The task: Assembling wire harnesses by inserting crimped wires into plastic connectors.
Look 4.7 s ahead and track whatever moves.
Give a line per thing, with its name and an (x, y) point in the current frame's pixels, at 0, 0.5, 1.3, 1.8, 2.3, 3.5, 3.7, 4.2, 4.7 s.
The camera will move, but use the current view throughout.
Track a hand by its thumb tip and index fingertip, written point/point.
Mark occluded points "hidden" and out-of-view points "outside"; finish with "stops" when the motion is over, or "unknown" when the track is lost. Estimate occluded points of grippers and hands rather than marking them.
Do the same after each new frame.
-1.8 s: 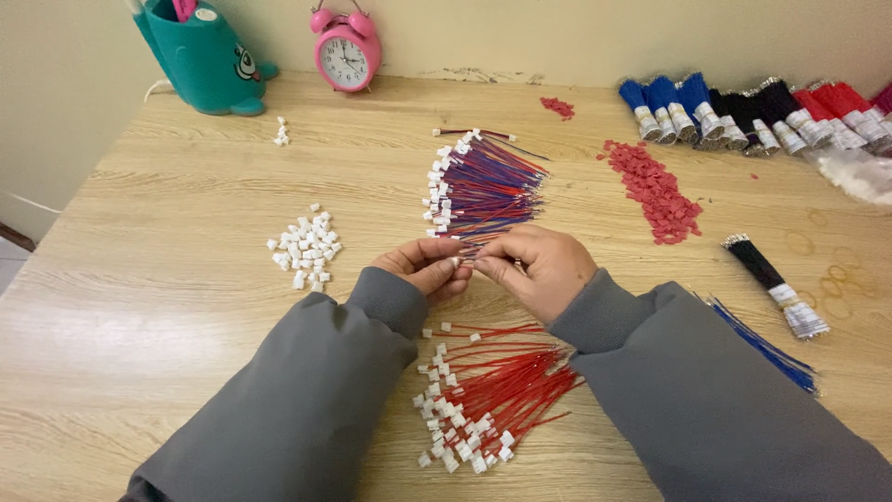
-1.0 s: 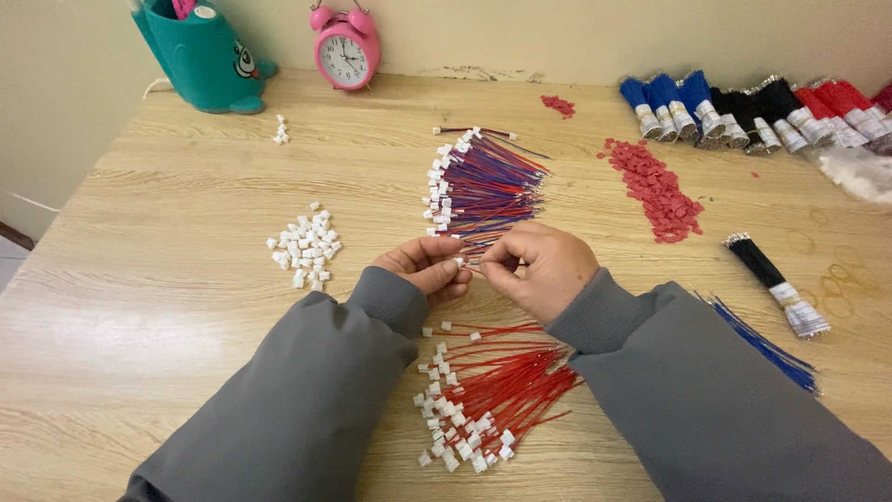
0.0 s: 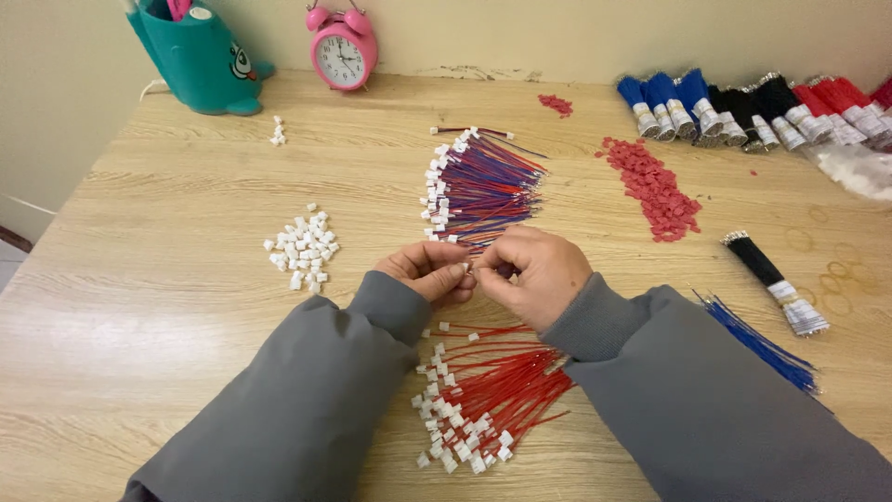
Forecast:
bunch of blue wires: (757, 343) (739, 333) (720, 323) (728, 321) (775, 316) outside (710, 359) (732, 267) (594, 217)
white connector with red and blue wires: (470, 266) (495, 256) (496, 259) stops
left hand: (463, 268)/(464, 253) (458, 259)/(449, 236) (441, 268)/(448, 248) (444, 271)/(453, 250) (447, 273)/(455, 253) (453, 274)/(461, 258) (455, 275)/(465, 259) (461, 277)/(467, 262) (457, 248)/(456, 228)
right hand: (477, 268)/(484, 276) (556, 235)/(557, 220) (708, 350)/(731, 349) (740, 362)/(750, 364) (771, 330)/(789, 336) (856, 293)/(837, 288) (702, 346)/(694, 309) (709, 258)/(691, 248) (593, 221)/(576, 222)

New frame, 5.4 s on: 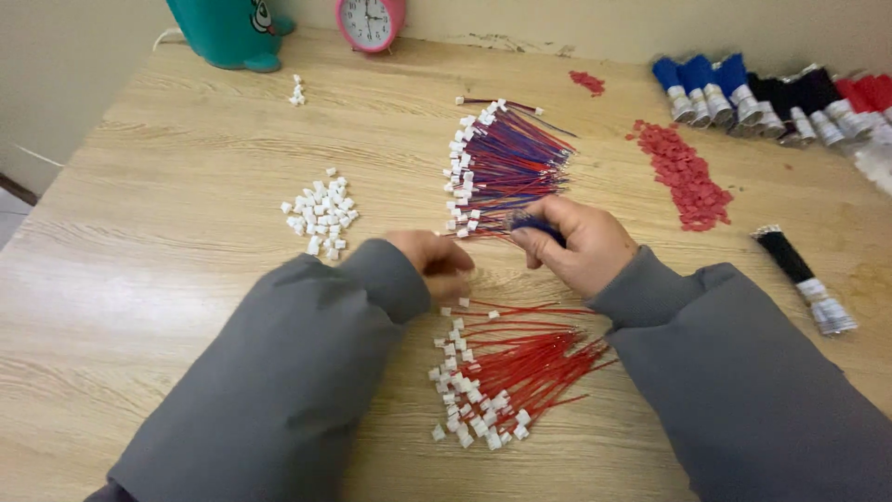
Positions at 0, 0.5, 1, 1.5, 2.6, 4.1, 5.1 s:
bunch of blue wires: (537, 227) (533, 237) (528, 243) (538, 235) (574, 198) (535, 232) (528, 236)
white connector with red wire: (510, 307) (492, 283) (543, 289) (508, 261) hidden (510, 243) (514, 240)
left hand: (461, 286)/(469, 265) (467, 285)/(478, 278) (486, 259)/(488, 248) (479, 249)/(486, 241) (567, 274)/(545, 266) (484, 247)/(488, 236) (490, 246)/(492, 235)
right hand: (519, 234)/(516, 230) (509, 248)/(508, 242) (504, 256)/(507, 251) (513, 244)/(511, 239) (556, 206)/(557, 201) (521, 243)/(526, 239) (515, 244)/(520, 236)

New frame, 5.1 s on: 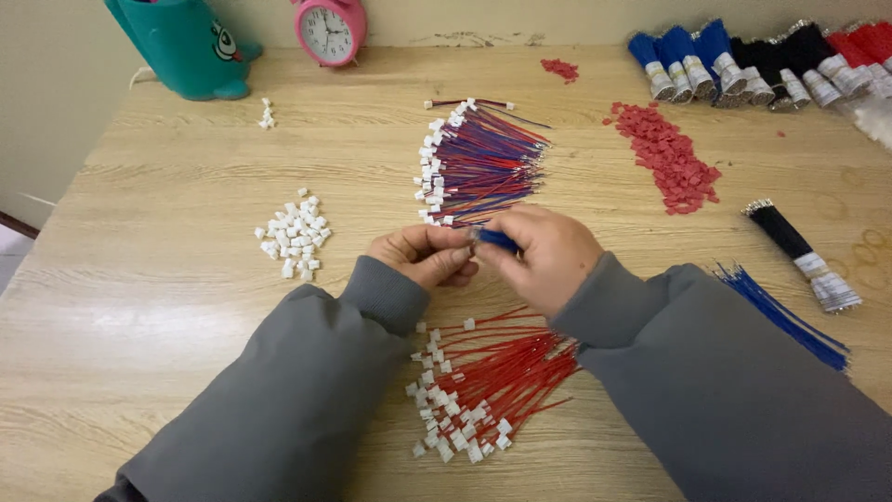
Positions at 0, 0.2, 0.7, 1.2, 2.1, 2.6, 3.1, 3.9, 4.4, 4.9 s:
bunch of blue wires: (496, 240) (548, 184) (528, 190) (503, 239) (505, 237) (505, 237) (503, 240) (576, 155) (475, 253) (492, 251)
white connector with red wire: (472, 248) (495, 249) (458, 242) hidden hidden hidden hidden hidden hidden hidden
white connector with red wire: (510, 317) (510, 317) (507, 324) (480, 265) (463, 249) (467, 250) (469, 251) (483, 253) (458, 238) hidden
white connector with red wire: hidden (482, 317) (482, 317) (482, 317) (482, 317) (482, 317) (482, 317) (482, 317) (482, 320) (469, 269)
left hand: (465, 252)/(466, 240) (451, 242)/(455, 226) (475, 322)/(477, 314) (464, 270)/(464, 249) (458, 251)/(457, 227) (456, 250)/(458, 236) (463, 252)/(461, 237) (429, 265)/(433, 226) (430, 310)/(433, 300) (454, 270)/(459, 259)
right hand: (483, 249)/(488, 240) (520, 184)/(515, 183) (515, 198)/(506, 197) (488, 250)/(498, 257) (474, 246)/(477, 243) (484, 249)/(489, 247) (488, 251)/(495, 252) (559, 160)/(545, 162) (476, 263)/(480, 268) (479, 253)/(482, 256)

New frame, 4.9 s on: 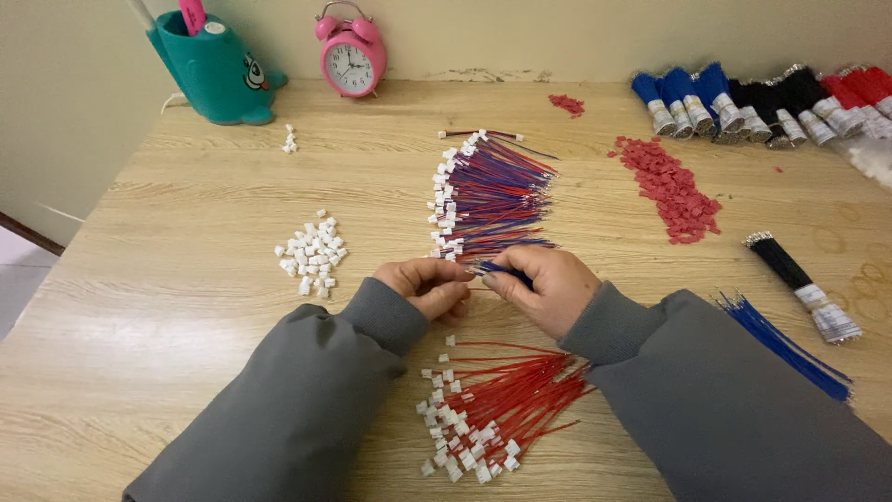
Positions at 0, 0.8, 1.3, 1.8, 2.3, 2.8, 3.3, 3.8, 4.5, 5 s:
bunch of blue wires: (502, 272) (512, 269) (513, 267) (512, 265) (505, 272) (569, 194) (498, 266) (501, 280) (516, 263) (512, 270)
white connector with red wire: (481, 289) (477, 284) (473, 278) (476, 280) (477, 282) (491, 268) (475, 256) hidden hidden hidden
white connector with red wire: (502, 344) (502, 344) (502, 344) (502, 344) (502, 344) (502, 344) (513, 337) (478, 287) (483, 277) (478, 282)
left hand: (463, 289)/(469, 279) (470, 283)/(473, 282) (463, 278)/(471, 260) (466, 281)/(473, 269) (468, 283)/(474, 273) (452, 286)/(466, 251) (454, 330)/(458, 316) (472, 287)/(473, 280) (465, 281)/(471, 272) (469, 282)/(470, 259)
right hand: (489, 273)/(492, 276) (490, 279)/(494, 276) (496, 280)/(500, 276) (497, 276)/(501, 273) (488, 282)/(493, 278) (556, 199)/(545, 200) (495, 276)/(500, 283) (492, 283)/(493, 289) (497, 279)/(501, 272) (497, 284)/(502, 281)

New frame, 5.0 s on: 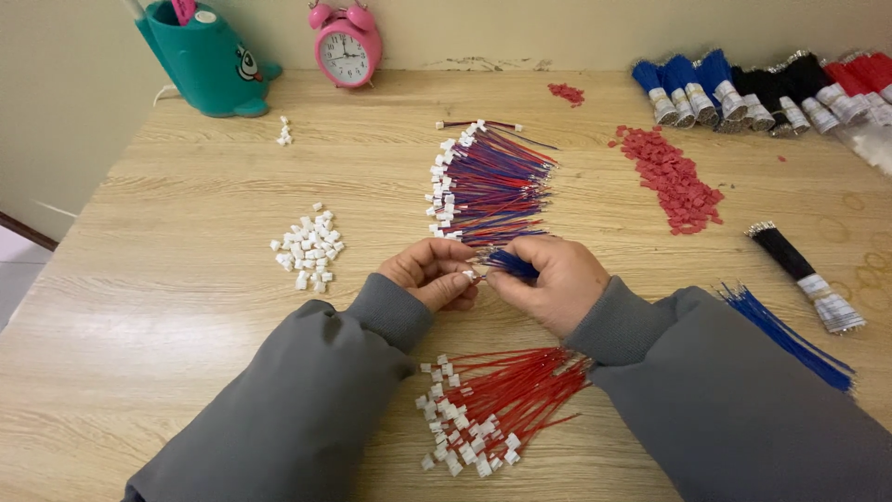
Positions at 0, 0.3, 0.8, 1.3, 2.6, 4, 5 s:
bunch of blue wires: (511, 264) (510, 267) (558, 207) (524, 225) (509, 269) (505, 262) (548, 223)
white connector with red wire: (477, 276) (479, 277) (504, 265) (482, 265) hidden hidden hidden
white connector with red wire: hidden hidden (494, 352) (495, 355) (477, 280) (477, 280) (499, 269)
left hand: (468, 276)/(469, 254) (474, 279)/(473, 254) (457, 265)/(454, 245) (449, 369)/(444, 354) (461, 280)/(464, 268) (466, 281)/(469, 260) (454, 265)/(449, 244)
right hand: (496, 278)/(501, 275) (496, 277)/(503, 279) (534, 205)/(532, 210) (514, 233)/(514, 250) (493, 281)/(496, 277) (500, 274)/(499, 270) (528, 217)/(518, 219)

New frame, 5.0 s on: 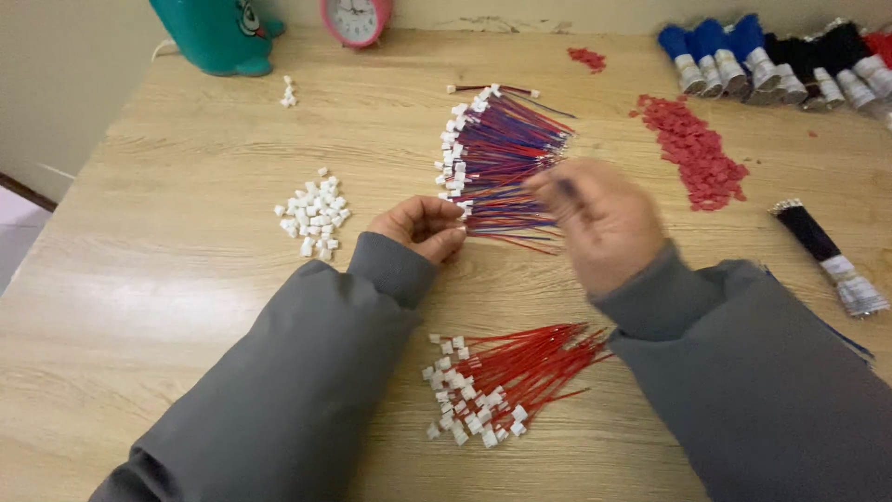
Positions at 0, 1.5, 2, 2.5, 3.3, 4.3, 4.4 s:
bunch of blue wires: (566, 190) (140, 367) (508, 243) (514, 242) (507, 249) (498, 236) (493, 241)
white connector with red wire: (509, 240) hidden (484, 216) hidden hidden hidden hidden
left hand: (462, 235)/(457, 214) (144, 378)/(156, 370) (443, 251)/(449, 234) (455, 252)/(464, 244) (462, 254)/(468, 247) (454, 345)/(448, 331) (453, 343)/(449, 334)
right hand: (544, 183)/(533, 186) (148, 379)/(137, 365) (479, 259)/(483, 250) (492, 256)/(495, 250) (488, 256)/(495, 256) (490, 238)/(491, 244) (488, 245)/(489, 250)

